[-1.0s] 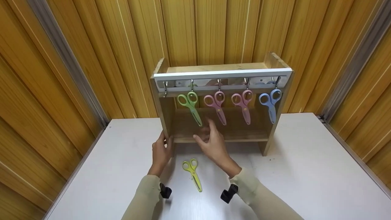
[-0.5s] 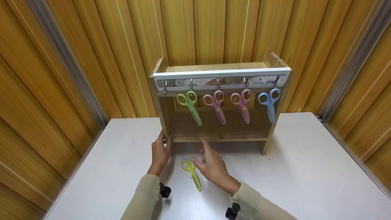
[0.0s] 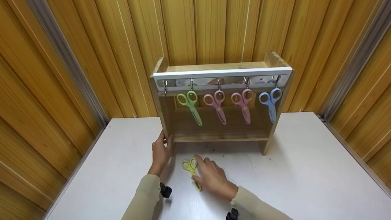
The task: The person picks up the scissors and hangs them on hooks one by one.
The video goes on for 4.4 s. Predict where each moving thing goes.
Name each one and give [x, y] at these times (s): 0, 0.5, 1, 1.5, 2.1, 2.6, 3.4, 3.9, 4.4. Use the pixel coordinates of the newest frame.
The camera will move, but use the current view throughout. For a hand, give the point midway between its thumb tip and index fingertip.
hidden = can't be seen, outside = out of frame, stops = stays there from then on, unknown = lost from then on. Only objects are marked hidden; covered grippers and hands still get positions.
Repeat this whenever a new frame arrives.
yellow scissors: [193, 172] [193, 172] [193, 170] [196, 173] [197, 173] [197, 173] [194, 158] [182, 135] [168, 112]
right hand: [196, 168] [198, 180] [201, 181] [210, 178] [210, 177] [211, 177] [207, 161] [196, 141] [182, 122]

